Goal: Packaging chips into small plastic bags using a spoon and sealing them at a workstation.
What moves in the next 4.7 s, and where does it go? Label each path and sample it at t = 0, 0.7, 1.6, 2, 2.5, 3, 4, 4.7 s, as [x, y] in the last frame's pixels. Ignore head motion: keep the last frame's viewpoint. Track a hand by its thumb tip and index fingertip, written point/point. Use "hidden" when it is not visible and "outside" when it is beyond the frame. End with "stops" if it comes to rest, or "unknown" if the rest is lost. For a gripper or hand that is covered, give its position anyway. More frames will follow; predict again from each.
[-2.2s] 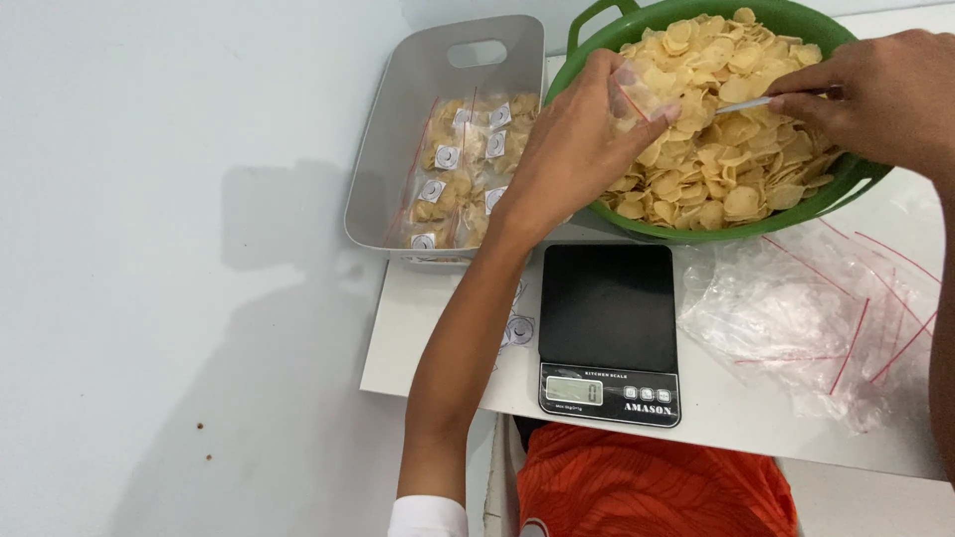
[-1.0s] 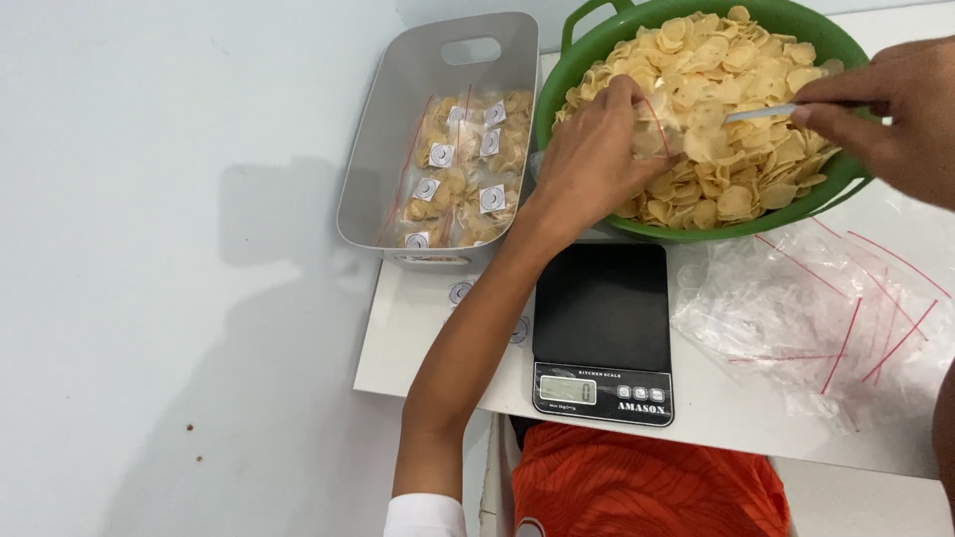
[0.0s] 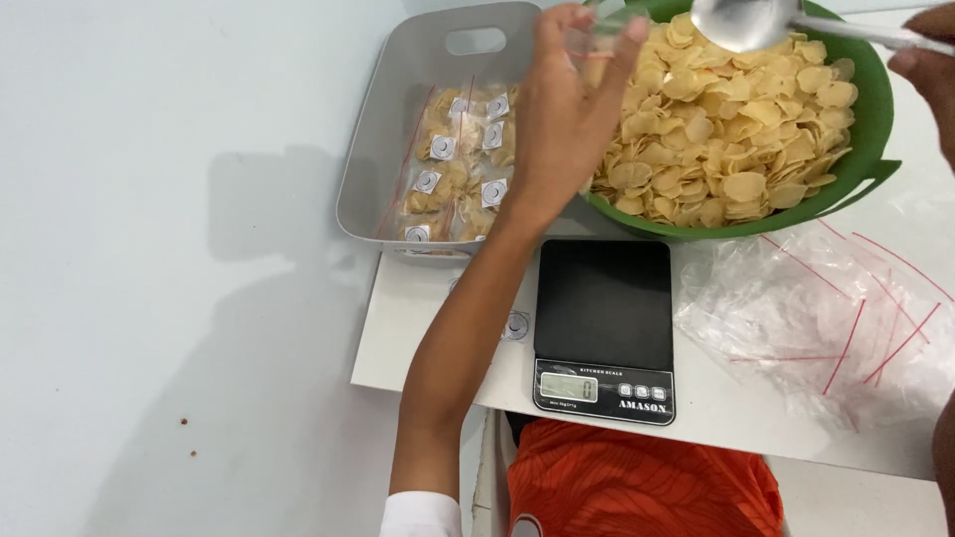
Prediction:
metal spoon: [821, 25] [800, 132] [736, 100] [759, 86] [802, 58] [753, 101] [779, 18] [751, 113]
small clear zip bag of chips: [600, 67] [598, 76] [600, 76] [604, 71] [646, 103] [654, 111] [610, 80] [608, 74]
left hand: [636, 34]/[595, 15] [635, 39]/[612, 18] [638, 54]/outside [647, 57]/outside [698, 128]/[639, 88] [703, 143]/[648, 90] [656, 53]/outside [650, 55]/outside
right hand: [898, 59]/[912, 31] [845, 108]/[846, 117] [774, 91]/[774, 83] [810, 73]/[802, 58] [881, 42]/[866, 38] [836, 79]/[828, 66] [852, 72]/[840, 79] [799, 95]/[806, 89]

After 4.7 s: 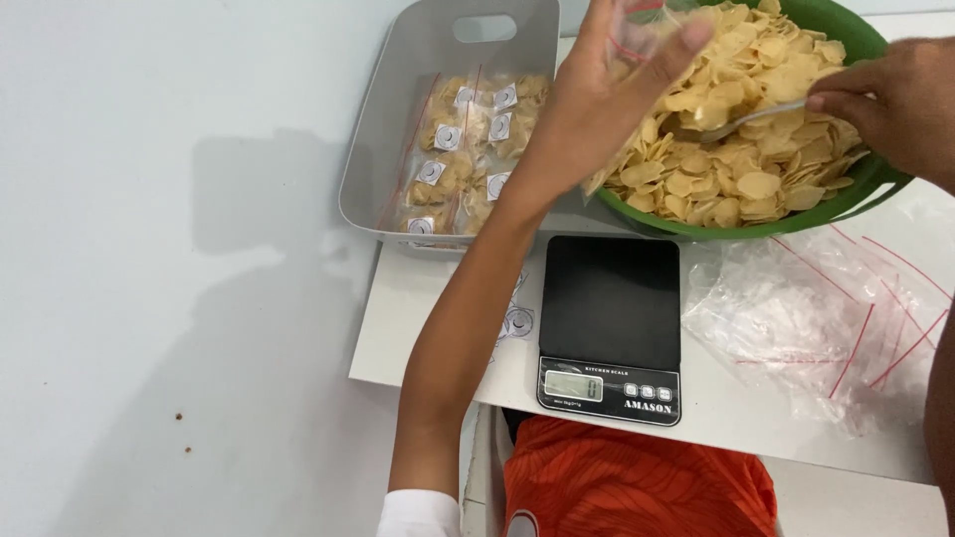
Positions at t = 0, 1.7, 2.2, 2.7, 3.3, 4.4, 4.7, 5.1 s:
metal spoon: [764, 113] [778, 94] [828, 73] [825, 113] stops
small clear zip bag of chips: [634, 67] [699, 119] [652, 71] [681, 109] [770, 102] [631, 270] [633, 270] [643, 260]
left hand: [684, 48]/outside [734, 150]/[701, 73] [703, 55]/outside [741, 69]/[663, 20] [762, 166]/[737, 108] [635, 272]/[634, 226] [626, 250]/[628, 239] [630, 244]/[627, 209]
right hand: [813, 97]/[820, 91] [839, 89]/[840, 77] [884, 76]/[884, 68] [694, 202]/[718, 112] [769, 174]/[743, 115] [678, 268]/[661, 244] [679, 259]/[681, 251] [692, 223]/[690, 215]

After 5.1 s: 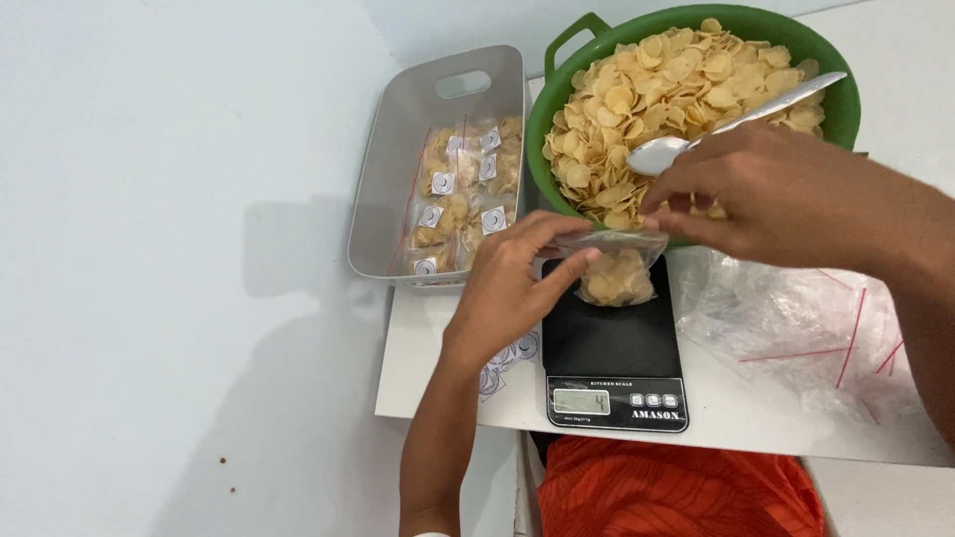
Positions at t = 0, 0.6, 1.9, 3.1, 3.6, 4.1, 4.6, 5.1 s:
metal spoon: [731, 125] [709, 131] [711, 130] hidden hidden [706, 136] [706, 136] hidden
small clear zip bag of chips: [616, 270] [613, 268] [620, 276] [666, 102] [658, 123] [658, 125] [662, 122] [687, 110]
left hand: [596, 258]/[592, 226] [516, 136]/[507, 114] [586, 241]/[588, 261] [664, 104]/[659, 107] [649, 99]/[661, 113] [646, 103]/[658, 116] [648, 111]/[658, 120] [670, 113]/[677, 116]
right hand: [655, 230]/[657, 223] [713, 95]/[719, 93] [713, 104]/[705, 127] [687, 99]/[707, 154] [693, 111]/[696, 115] [701, 91]/[715, 135] [705, 81]/[725, 147] [727, 64]/[735, 127]

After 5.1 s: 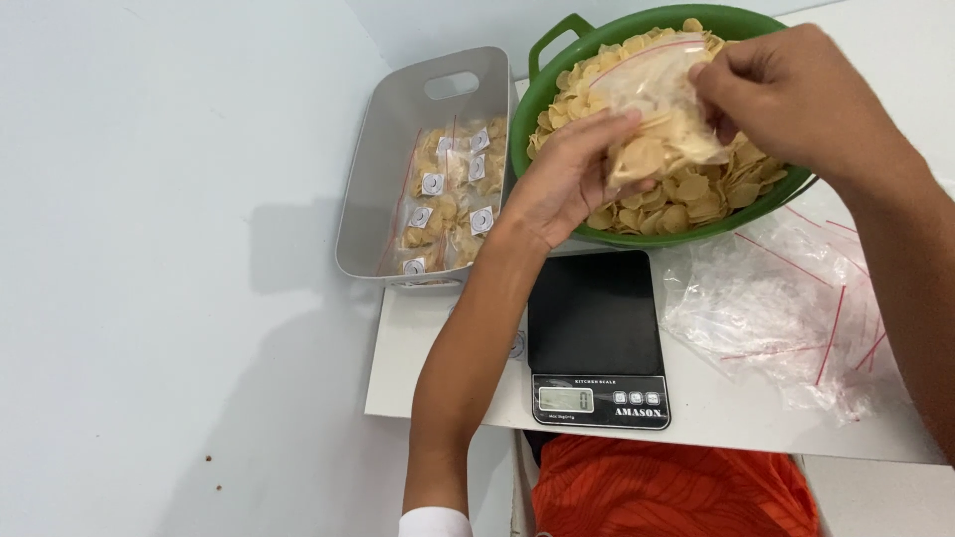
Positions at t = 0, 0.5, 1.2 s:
small clear zip bag of chips: [658, 116] [658, 120] [622, 215]
left hand: [640, 120]/[650, 122] [637, 112]/[656, 118] [609, 181]/[624, 168]
right hand: [697, 71]/[707, 132] [679, 71]/[680, 57] [665, 178]/[659, 164]

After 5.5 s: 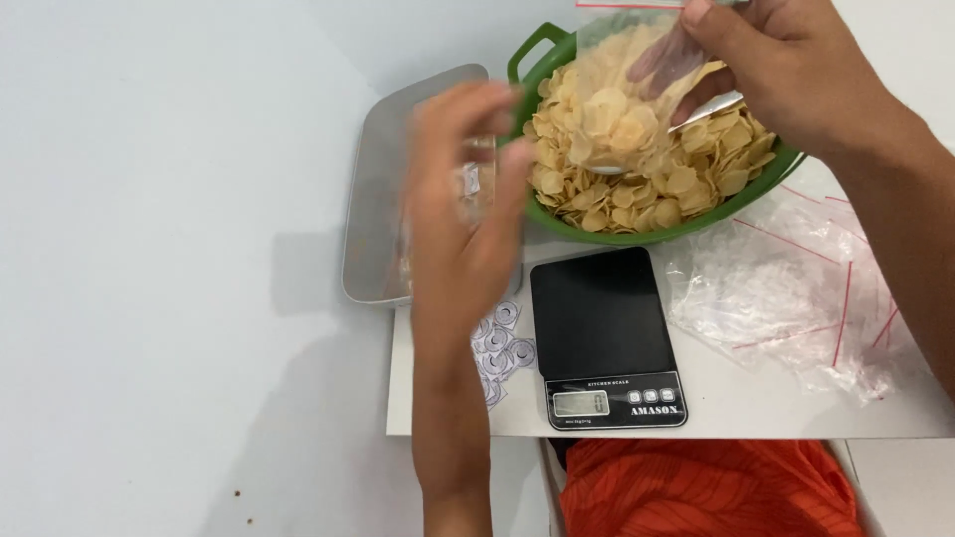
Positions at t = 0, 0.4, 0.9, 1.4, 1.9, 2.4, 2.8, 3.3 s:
small clear zip bag of chips: [627, 92] [644, 66] [610, 99] [619, 105] [619, 116] [599, 147] [600, 155] [598, 269]
left hand: [508, 163]/[504, 112] [622, 106]/[625, 49] [585, 97]/[588, 109] [595, 103]/[597, 124] [597, 102]/[568, 143] [576, 102]/[566, 137] [576, 138]/[565, 138] [556, 263]/[542, 260]
right hand: [687, 7]/[654, 57] outside [627, 95]/[627, 72] [624, 86]/[638, 103] [628, 82]/[649, 105] [624, 88]/[644, 108] [639, 99]/[651, 93] [633, 228]/[617, 216]

